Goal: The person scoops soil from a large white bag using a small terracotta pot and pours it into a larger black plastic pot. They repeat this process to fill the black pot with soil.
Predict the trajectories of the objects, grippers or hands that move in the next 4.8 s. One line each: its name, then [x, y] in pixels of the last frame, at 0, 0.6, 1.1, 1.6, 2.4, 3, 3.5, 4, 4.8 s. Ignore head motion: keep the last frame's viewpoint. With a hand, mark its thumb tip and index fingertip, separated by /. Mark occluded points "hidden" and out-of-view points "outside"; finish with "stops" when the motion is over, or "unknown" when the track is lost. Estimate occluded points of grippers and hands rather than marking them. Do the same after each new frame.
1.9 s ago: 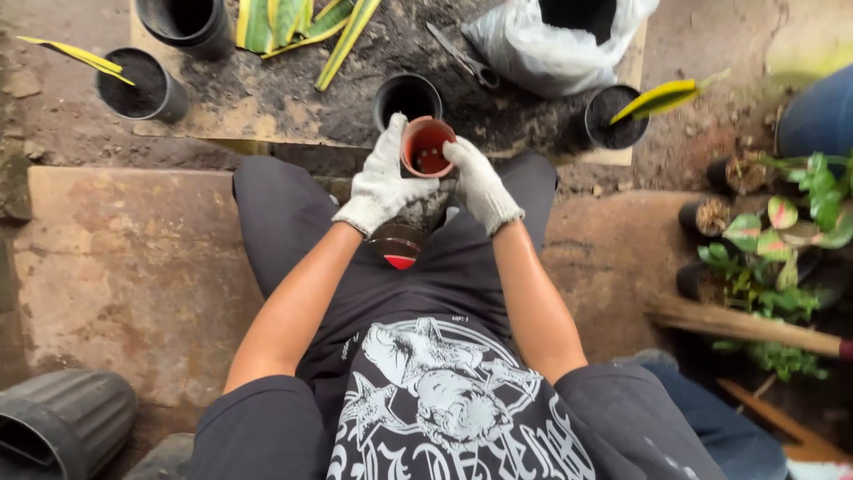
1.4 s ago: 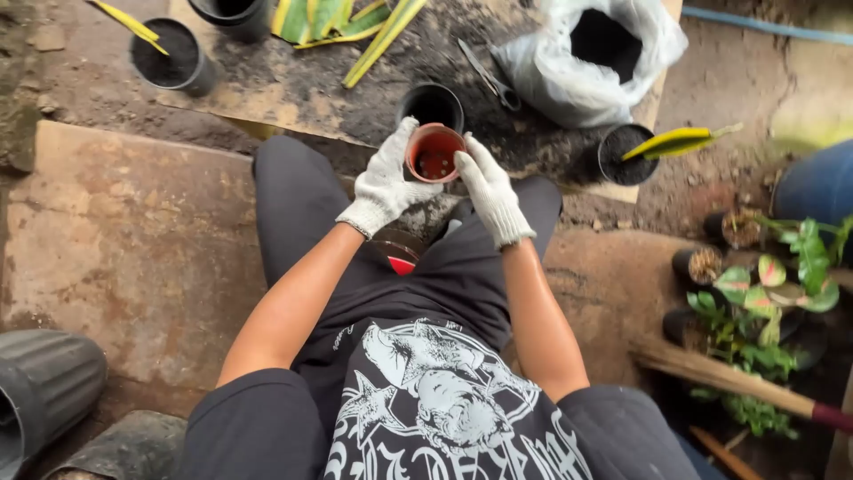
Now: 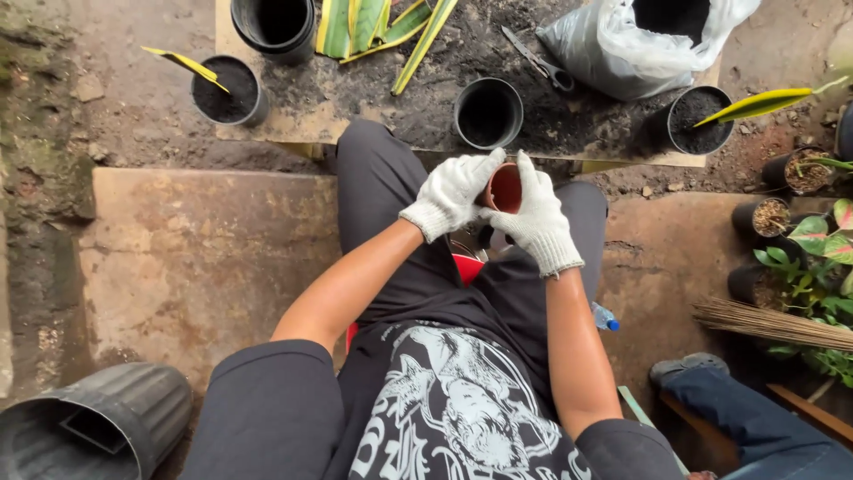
small terracotta pot: [503, 188] [504, 184] [514, 167] [548, 143] [494, 106] [478, 120] [470, 110] [482, 111] [475, 115]
left hand: [487, 214]/[500, 148] [496, 212]/[488, 153] [478, 211]/[472, 157] [475, 167]/[465, 140] [458, 165]/[460, 132] [454, 145]/[450, 136] [452, 141]/[452, 137] [455, 150]/[458, 132] [461, 148]/[458, 135]
right hand: [483, 213]/[524, 155] [486, 207]/[528, 145] [500, 182]/[549, 126] [531, 154]/[595, 106] [484, 130]/[520, 72] [482, 149]/[492, 89] [475, 138]/[484, 82] [486, 138]/[499, 85] [478, 140]/[491, 90]

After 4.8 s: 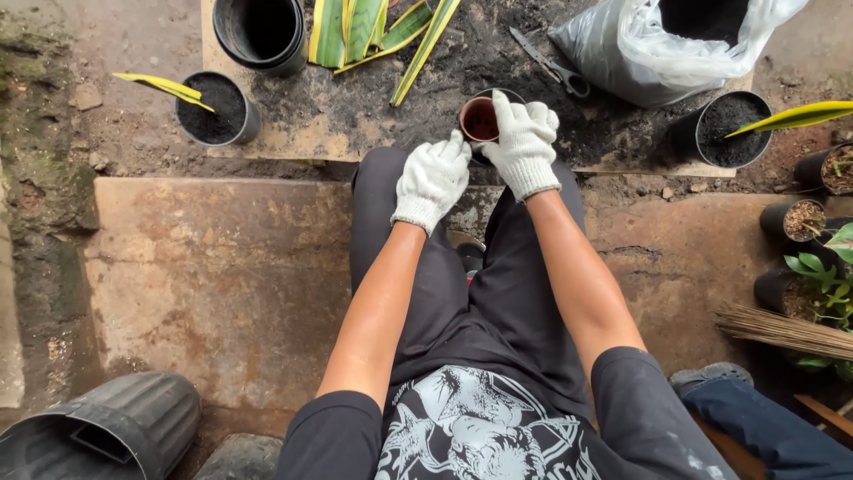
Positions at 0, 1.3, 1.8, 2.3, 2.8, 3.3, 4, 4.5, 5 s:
small terracotta pot: [481, 119] [485, 121] [511, 114] [485, 127] [494, 118] [496, 121] [488, 125] [490, 119] [527, 105]
left hand: [465, 158]/[462, 144] [456, 164]/[463, 136] [455, 170]/[463, 141] [459, 179]/[464, 145] stops
right hand: [484, 146]/[498, 92] [491, 148]/[502, 93] [498, 139]/[535, 93] [487, 148]/[510, 107] [485, 138]/[517, 100] [486, 142]/[522, 103] [484, 146]/[511, 102] [474, 144]/[513, 92] [494, 120]/[555, 86]

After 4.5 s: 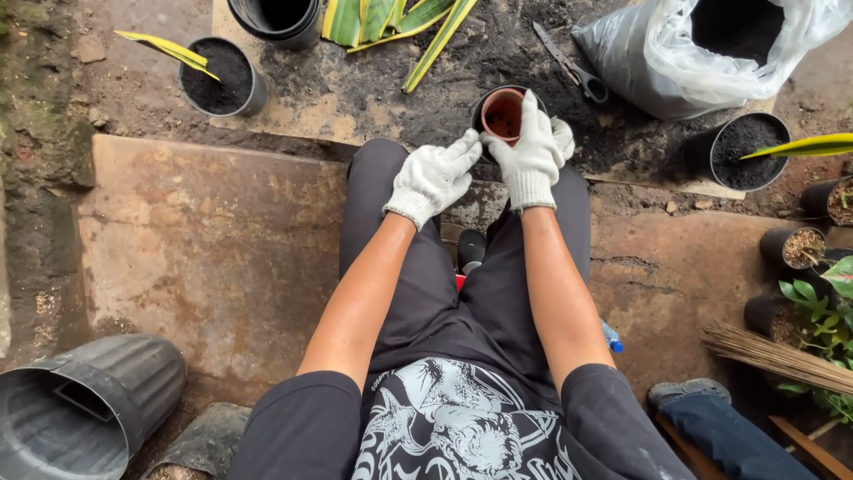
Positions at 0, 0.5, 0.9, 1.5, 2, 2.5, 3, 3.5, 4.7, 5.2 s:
small terracotta pot: [504, 116] [542, 106] [498, 122] [508, 114] [504, 113] [508, 118] [504, 125] [499, 120] [507, 124] [498, 125]
right hand: [485, 139]/[531, 90] [507, 118]/[574, 90] [486, 150]/[523, 96] [490, 140]/[533, 91] [483, 140]/[505, 128] [491, 144]/[513, 119] [493, 148]/[510, 122] [488, 147]/[504, 117] [490, 148]/[511, 125] [485, 154]/[501, 128]

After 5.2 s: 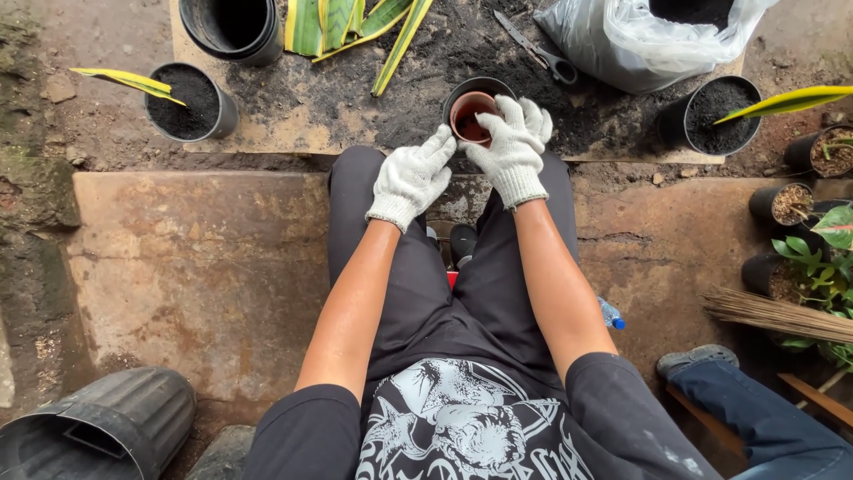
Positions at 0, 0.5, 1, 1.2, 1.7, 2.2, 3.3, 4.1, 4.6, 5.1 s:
small terracotta pot: [475, 117] [478, 106] [488, 109] [486, 116] [482, 114] [480, 157] outside outside [671, 0] [674, 1]
left hand: [441, 173]/[450, 145] [441, 169]/[451, 140] [442, 170]/[452, 140] [442, 170]/[451, 142] [444, 172]/[451, 142] [457, 159]/[444, 123] [503, 131]/[485, 66] [502, 133]/[482, 71] stops
right hand: [465, 148]/[479, 120] [462, 134]/[480, 109] [465, 135]/[493, 103] [468, 141]/[491, 110] [467, 144]/[486, 114] [472, 190]/[495, 136] outside outside outside outside

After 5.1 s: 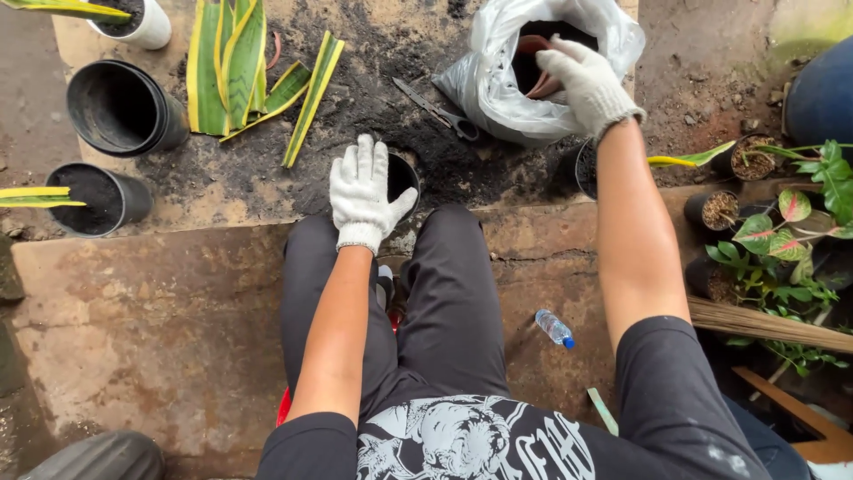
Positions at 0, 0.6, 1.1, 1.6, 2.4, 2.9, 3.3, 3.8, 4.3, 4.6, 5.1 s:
small terracotta pot: [538, 67] [566, 84] [436, 164] [432, 172] [418, 181] [424, 172] [438, 172] [448, 174] [448, 178] [441, 181] [446, 186]
left hand: [408, 190]/[376, 142] [399, 201]/[363, 146] [371, 218]/[341, 169] [367, 216]/[345, 175] [368, 215]/[355, 176] stops
right hand: [544, 57]/[547, 37] [598, 91]/[592, 45] [454, 182]/[461, 127] [436, 184]/[472, 147] [417, 192]/[454, 152] [422, 186]/[464, 147] [431, 185]/[477, 148] [443, 186]/[490, 154] [443, 192]/[487, 157] [437, 195]/[482, 157] [445, 197]/[483, 162]

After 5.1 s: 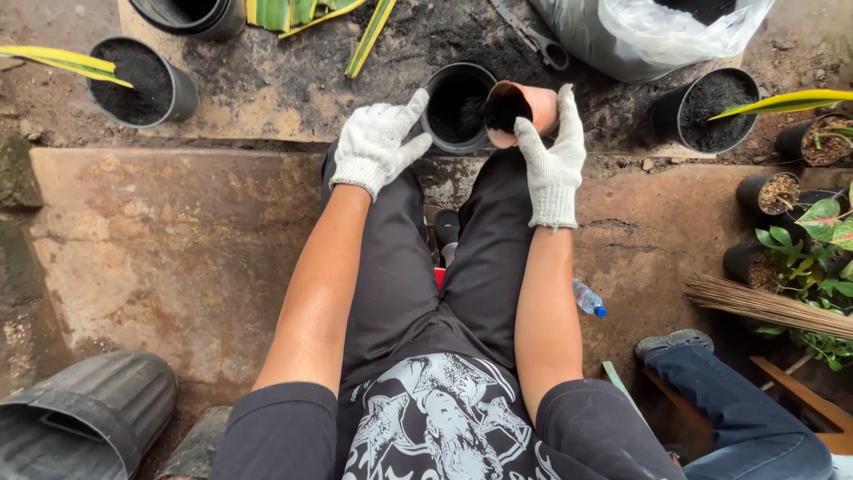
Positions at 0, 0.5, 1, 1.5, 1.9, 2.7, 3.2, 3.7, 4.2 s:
right hand: [517, 125]/[566, 91] [503, 136]/[545, 92] [518, 127]/[571, 89] [520, 127]/[570, 87] [516, 128]/[568, 87] [510, 133]/[557, 90] [512, 135]/[558, 90] [509, 135]/[555, 88] [515, 126]/[567, 87]

